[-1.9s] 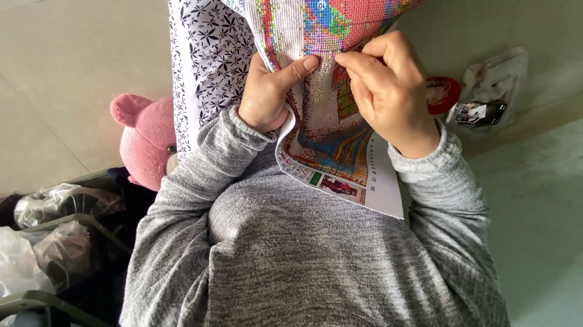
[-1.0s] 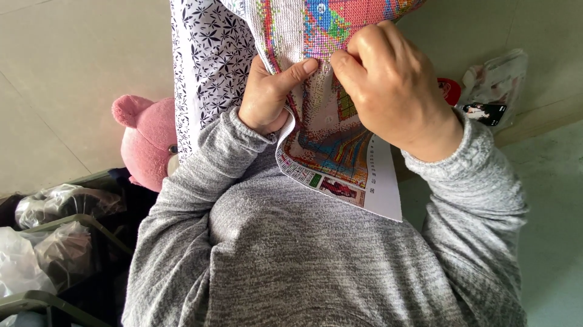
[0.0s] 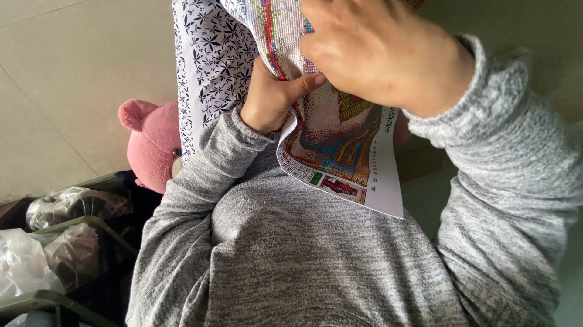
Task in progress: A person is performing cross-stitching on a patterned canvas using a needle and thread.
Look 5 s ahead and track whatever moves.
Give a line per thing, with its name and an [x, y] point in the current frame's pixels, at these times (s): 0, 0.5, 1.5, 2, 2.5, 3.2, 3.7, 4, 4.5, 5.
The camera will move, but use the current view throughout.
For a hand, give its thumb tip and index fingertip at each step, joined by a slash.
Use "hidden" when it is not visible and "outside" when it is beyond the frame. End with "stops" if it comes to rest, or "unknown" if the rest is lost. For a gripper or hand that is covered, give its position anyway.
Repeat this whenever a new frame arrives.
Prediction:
patterned cross-stitch canvas: [330, 107] [329, 104] [330, 99] [330, 100] [329, 100] [328, 98] [329, 99] [329, 99] [329, 98] [318, 100]
left hand: [323, 77]/[311, 43] [320, 71]/[309, 48] [318, 68]/[296, 70] [318, 68]/[299, 55] [319, 69]/[301, 68] [321, 74]/[311, 45] [323, 71]/[312, 54] [322, 70]/[311, 46] [321, 67]/[306, 40] [314, 65]/[308, 43]
right hand: [325, 34]/[344, 59] [318, 28]/[332, 37] [340, 40]/[330, 55] [342, 37]/[329, 58] [335, 39]/[328, 57] [331, 36]/[329, 56] [326, 46]/[326, 57] [326, 47]/[326, 57] [327, 46]/[327, 57] [331, 93]/[322, 63]

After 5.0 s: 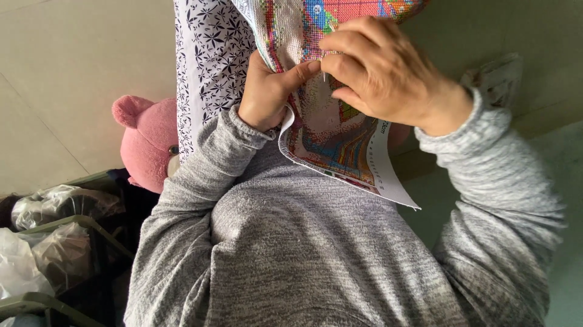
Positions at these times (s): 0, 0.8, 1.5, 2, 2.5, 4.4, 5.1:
patterned cross-stitch canvas: [322, 98] [316, 92] [315, 92] [325, 93] [317, 99] [332, 81] [322, 88]
needle with white thread: [324, 71] [325, 76] [323, 78] [340, 65] [329, 53] hidden [325, 69]
left hand: [319, 62]/[313, 40] [319, 66]/[309, 44] [319, 66]/[311, 43] [319, 67]/[309, 40] [314, 60]/[310, 46] [311, 70]/[306, 46] [313, 73]/[306, 46]
right hand: [334, 91]/[327, 60] [322, 82]/[330, 86] [322, 86]/[330, 91] [354, 62]/[357, 69] [327, 84]/[318, 78] unknown

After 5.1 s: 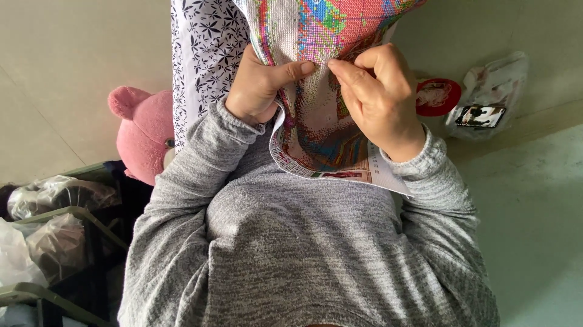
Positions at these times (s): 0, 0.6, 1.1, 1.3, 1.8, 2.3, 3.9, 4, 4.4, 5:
patterned cross-stitch canvas: [323, 84] [325, 84] [326, 77] [324, 77] [326, 76] [324, 76] [334, 79] [336, 79] [330, 82] [329, 83]
needle with white thread: [327, 64] [327, 63] [332, 61] [331, 60] [332, 60] [331, 60] hidden [481, 42] [336, 70] [336, 71]
left hand: [314, 68]/[308, 39] [316, 68]/[309, 38] [319, 61]/[313, 37] [319, 60]/[312, 37] [319, 60]/[313, 36] [319, 59]/[313, 36] [322, 66]/[315, 54] [324, 72]/[316, 50] [324, 73]/[319, 46] [326, 71]/[319, 40]
right hand: [339, 67]/[334, 59] [340, 67]/[335, 61] [346, 53]/[339, 57] [344, 52]/[339, 58] stops

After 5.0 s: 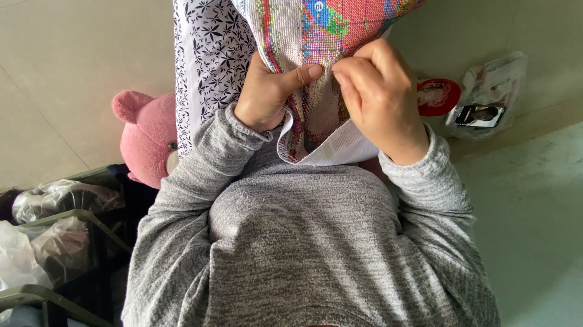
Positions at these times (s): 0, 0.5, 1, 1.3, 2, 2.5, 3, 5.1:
needle with white thread: [330, 69] [329, 65] [328, 65] [323, 66] [461, 114] [389, 53] [328, 68] [470, 36]
left hand: [320, 69]/[312, 39] [319, 65]/[312, 40] [317, 65]/[310, 38] [320, 67]/[312, 44] [318, 66]/[309, 39] [315, 70]/[309, 51] [317, 70]/[310, 44] [318, 68]/[307, 40]
right hand: [340, 64]/[339, 67] [344, 57]/[337, 63] [340, 58]/[337, 61] [330, 69]/[331, 62] outside [401, 75]/[391, 71] [348, 72]/[335, 64] [523, 72]/[502, 73]

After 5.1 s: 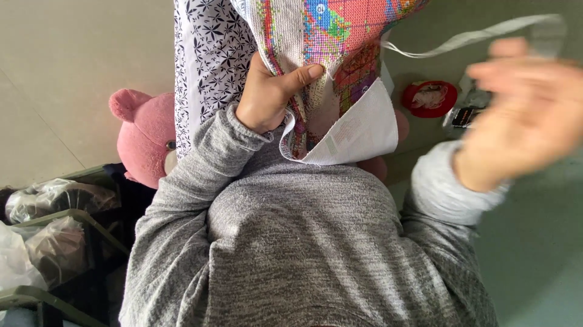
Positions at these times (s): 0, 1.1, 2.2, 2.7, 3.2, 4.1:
patterned cross-stitch canvas: [332, 82] [323, 83] [327, 83] [327, 46] [328, 80] [323, 63]
needle with white thread: [474, 38] [332, 69] [333, 68] [336, 74] [340, 80] [262, 87]
left hand: [320, 69]/[310, 40] [320, 70]/[314, 45] [322, 73]/[313, 45] [318, 71]/[312, 54] [321, 70]/[315, 52] [224, 22]/[226, 13]
right hand: [526, 74]/[504, 75] [354, 67]/[342, 64] [343, 51]/[339, 58] [325, 73]/[321, 74] [359, 111]/[353, 119] [280, 132]/[282, 131]

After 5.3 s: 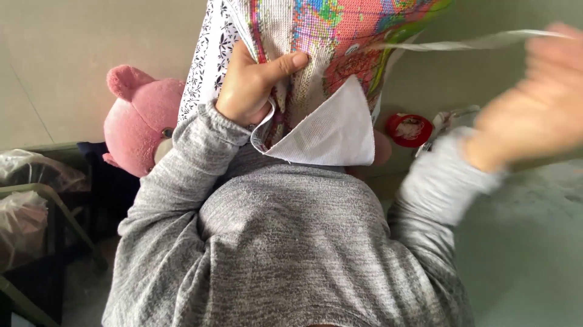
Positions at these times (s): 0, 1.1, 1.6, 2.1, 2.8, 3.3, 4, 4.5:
patterned cross-stitch canvas: [326, 71] [358, 79] [318, 82] [320, 81] [319, 81] [325, 80] [316, 86] [336, 82]
needle with white thread: [474, 43] [304, 80] [312, 69] [318, 47] [320, 44] [323, 44] [391, 71] [427, 85]
left hand: [306, 56]/[303, 36] [301, 25]/[290, 10] [301, 31]/[297, 14] [304, 34]/[300, 12] [310, 42]/[301, 17] [311, 40]/[300, 14] [310, 44]/[299, 33] [303, 38]/[293, 17]
right hand: [515, 40]/[532, 41] [237, 147]/[237, 151] [328, 62]/[321, 61] [330, 43]/[324, 31] [332, 38]/[330, 38] [335, 36]/[329, 38] [320, 48]/[312, 40] [575, 162]/outside

